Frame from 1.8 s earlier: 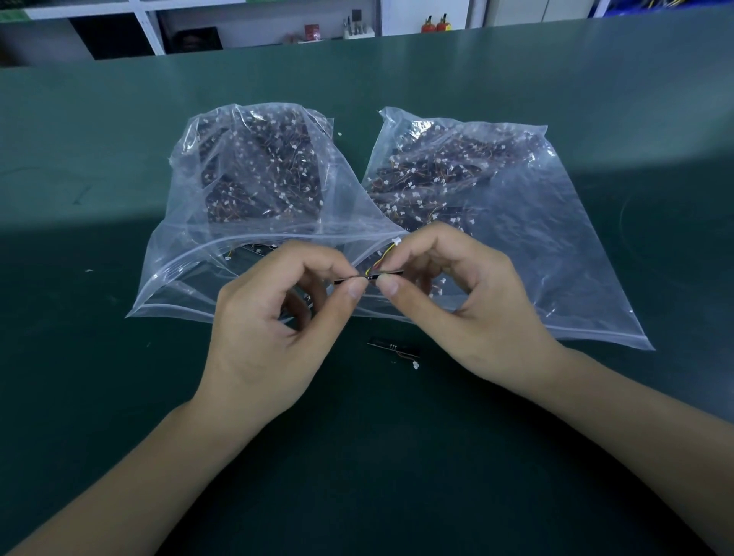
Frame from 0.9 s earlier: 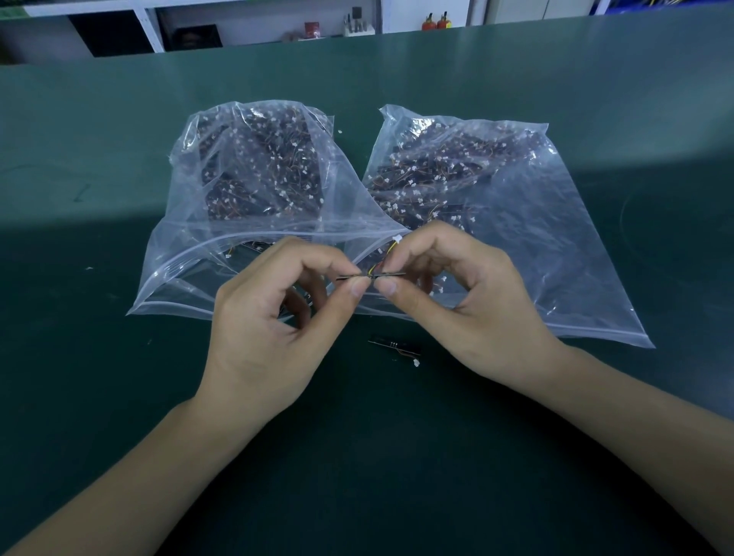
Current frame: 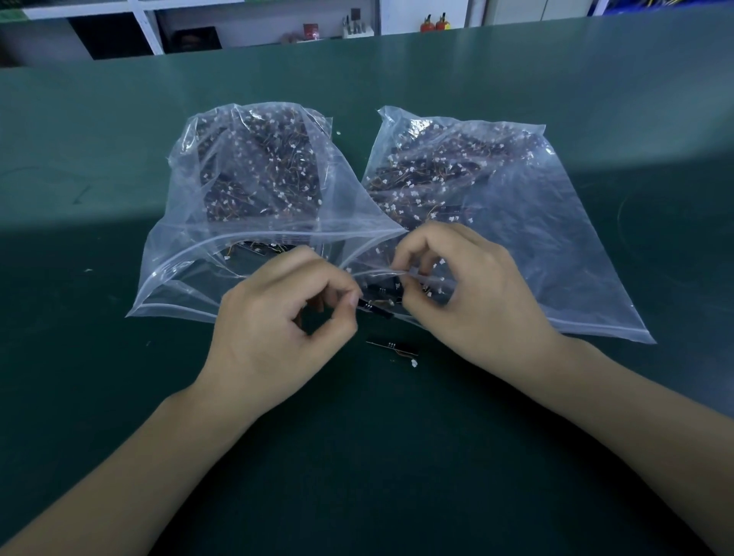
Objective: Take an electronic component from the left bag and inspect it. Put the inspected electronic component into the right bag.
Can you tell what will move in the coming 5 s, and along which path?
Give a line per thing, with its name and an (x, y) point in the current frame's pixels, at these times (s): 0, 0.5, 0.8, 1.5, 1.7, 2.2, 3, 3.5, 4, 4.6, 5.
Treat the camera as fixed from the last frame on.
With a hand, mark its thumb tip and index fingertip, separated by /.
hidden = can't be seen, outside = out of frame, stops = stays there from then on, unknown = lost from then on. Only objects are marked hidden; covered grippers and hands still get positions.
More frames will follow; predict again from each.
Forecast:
small black circuit strip with wired white plug: (373, 307) (386, 295) (386, 296) hidden hidden hidden hidden hidden hidden hidden hidden
small black circuit strip with wired white plug: (392, 349) (392, 349) (386, 348) (372, 280) (372, 278) (368, 280) (367, 281) (364, 266) (386, 298) (390, 294) hidden
left hand: (344, 297)/(346, 304) (360, 296)/(369, 294) (393, 359)/(390, 345) (346, 281)/(349, 285) (348, 283)/(353, 285) (347, 284)/(346, 301) (345, 283)/(344, 301) (331, 270)/(349, 266) (351, 294)/(352, 293) (354, 289)/(358, 291) (296, 264)/(274, 295)
right hand: (411, 287)/(401, 272) (406, 285)/(399, 275) (407, 287)/(397, 272) (373, 289)/(381, 292) (380, 282)/(390, 284) (382, 280)/(382, 283) (380, 285)/(383, 288) (380, 312)/(377, 266) (418, 256)/(400, 258) (411, 267)/(393, 269) (408, 270)/(391, 272)

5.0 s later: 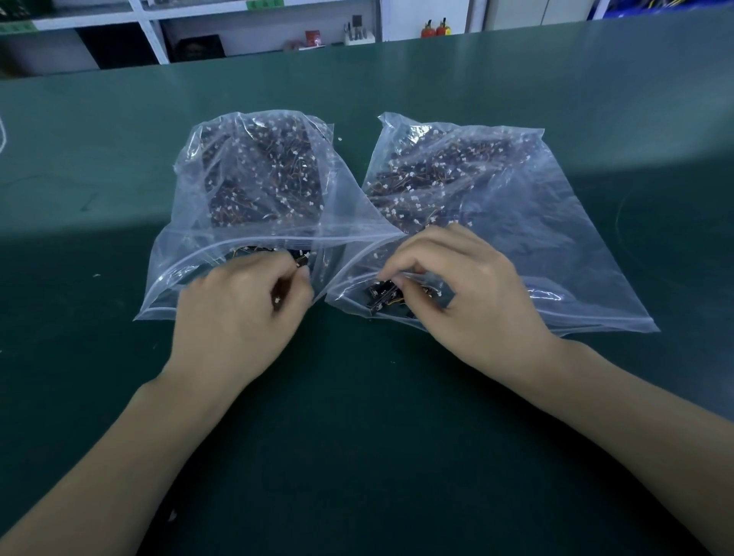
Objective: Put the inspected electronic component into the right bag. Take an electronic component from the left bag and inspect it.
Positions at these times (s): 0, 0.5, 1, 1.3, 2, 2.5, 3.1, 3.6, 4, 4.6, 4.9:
small black circuit strip with wired white plug: hidden hidden hidden (301, 264) (368, 299) (370, 284) (369, 278) (370, 282) (370, 282) (359, 270) (377, 300)
left hand: (298, 268)/(277, 299) (280, 284)/(288, 273) (295, 282)/(300, 271) (291, 261)/(292, 260) (351, 290)/(360, 295) (357, 296)/(359, 294) (346, 287)/(352, 288) (349, 292)/(354, 295) (348, 293)/(353, 297) (333, 280)/(343, 267) (349, 293)/(362, 283)
right hand: (407, 273)/(391, 275) (409, 273)/(392, 273) (407, 277)/(391, 277) (398, 284)/(388, 279) (389, 270)/(377, 281) (387, 272)/(390, 277) (384, 282)/(386, 283) (384, 286)/(386, 289) (384, 289)/(389, 294) (384, 308)/(391, 283) (417, 288)/(404, 281)

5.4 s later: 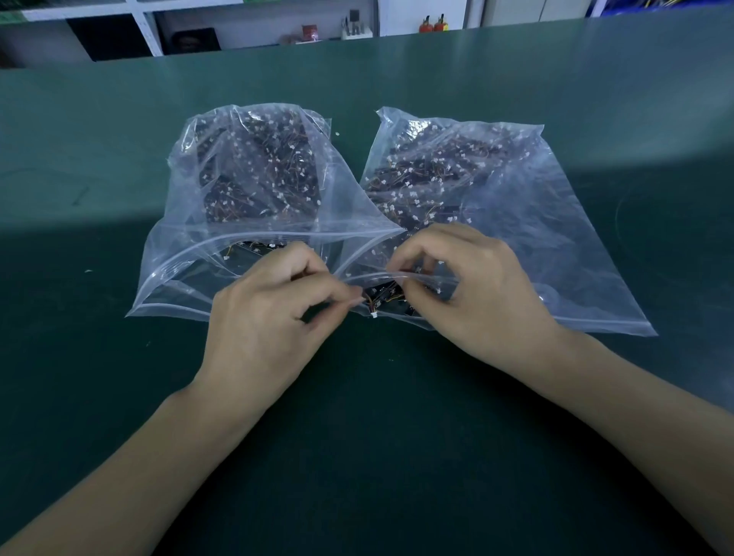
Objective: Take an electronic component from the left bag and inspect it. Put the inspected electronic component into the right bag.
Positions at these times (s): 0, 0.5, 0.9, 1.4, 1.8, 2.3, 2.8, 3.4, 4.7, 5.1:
small black circuit strip with wired white plug: hidden hidden hidden hidden hidden (369, 268) (368, 275) (369, 280) (381, 288) (384, 292)
left hand: (348, 295)/(345, 297) (358, 304)/(369, 295) (307, 267)/(285, 295) (289, 275)/(292, 265) (307, 277)/(303, 270) (336, 273)/(335, 266) (350, 284)/(346, 274) (351, 286)/(348, 284) (343, 284)/(351, 281) (336, 283)/(343, 285)
right hand: (414, 281)/(398, 274) (411, 283)/(392, 279) (410, 283)/(391, 275) (408, 285)/(391, 278) (414, 292)/(390, 276) (390, 269)/(394, 262) (387, 274)/(394, 270) (382, 283)/(388, 275) (416, 295)/(402, 269) (420, 278)/(407, 260)

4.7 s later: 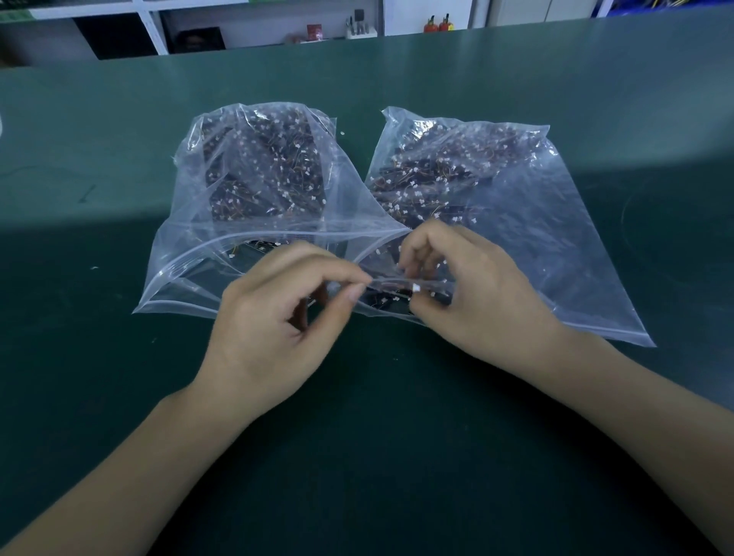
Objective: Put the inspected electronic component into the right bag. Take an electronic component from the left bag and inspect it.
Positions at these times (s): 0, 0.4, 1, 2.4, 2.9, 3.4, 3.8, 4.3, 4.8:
small black circuit strip with wired white plug: hidden hidden hidden hidden (345, 317) (354, 333) (351, 326) (370, 271) (369, 274)
left hand: (349, 283)/(357, 280) (341, 282)/(348, 284) (375, 297)/(353, 302) (303, 268)/(279, 279) (347, 276)/(330, 283) (362, 287)/(347, 298) (352, 278)/(352, 279) (351, 274)/(350, 263) (355, 278)/(355, 273)
right hand: (421, 295)/(407, 269) (425, 277)/(413, 260) (419, 287)/(405, 275) (412, 297)/(392, 287) (363, 323)/(370, 275) (368, 308)/(378, 307) (365, 318)/(370, 316) (392, 270)/(392, 268) (391, 274)/(391, 273)

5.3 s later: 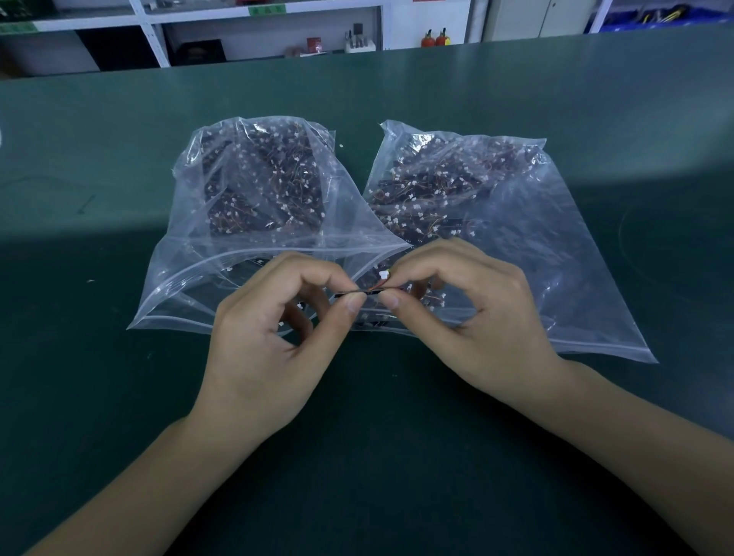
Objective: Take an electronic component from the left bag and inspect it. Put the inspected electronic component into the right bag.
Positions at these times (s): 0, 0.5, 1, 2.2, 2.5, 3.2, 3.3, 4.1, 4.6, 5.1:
small black circuit strip with wired white plug: (368, 291) (370, 295) (370, 316) hidden hidden hidden hidden hidden hidden hidden
small black circuit strip with wired white plug: hidden hidden hidden hidden hidden (305, 290) (314, 289) (363, 308) (366, 294) (369, 296)
left hand: (354, 295)/(353, 293) (357, 300)/(354, 298) (339, 307)/(344, 315) (316, 302)/(290, 293) (311, 310)/(302, 308) (317, 300)/(310, 281) (323, 295)/(312, 280) (366, 310)/(348, 305) (354, 298)/(354, 287) (358, 305)/(350, 303)
right hand: (388, 292)/(388, 290) (386, 293)/(388, 293) (415, 307)/(401, 296) (405, 310)/(391, 301) (402, 312)/(390, 300) (392, 320)/(379, 296) (382, 317)/(378, 291) (385, 296)/(380, 301) stops

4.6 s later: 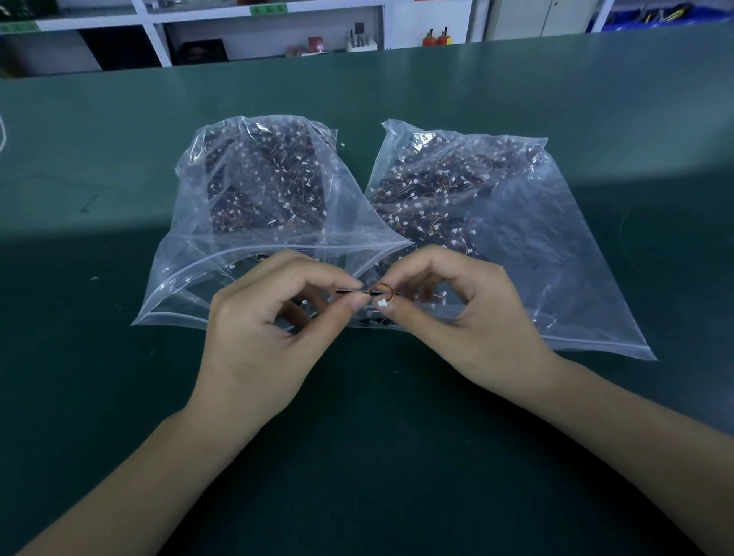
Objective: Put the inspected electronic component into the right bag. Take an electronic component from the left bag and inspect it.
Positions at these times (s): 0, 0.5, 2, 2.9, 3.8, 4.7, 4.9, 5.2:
small black circuit strip with wired white plug: (368, 291) (371, 293) (371, 294) (385, 311) (385, 311) hidden hidden hidden
small black circuit strip with wired white plug: hidden hidden hidden hidden (300, 292) (367, 298) (364, 294) (367, 292)
left hand: (357, 295)/(356, 284) (360, 302)/(352, 300) (359, 301)/(351, 302) (355, 309)/(358, 314) (304, 295)/(302, 292) (352, 308)/(362, 299) (345, 301)/(360, 288) (350, 291)/(352, 285)
right hand: (384, 302)/(384, 292) (387, 297)/(387, 291) (384, 299)/(383, 287) (415, 298)/(402, 288) (414, 302)/(398, 295) (392, 287)/(392, 289) (392, 288)/(391, 292) (388, 295)/(392, 292)

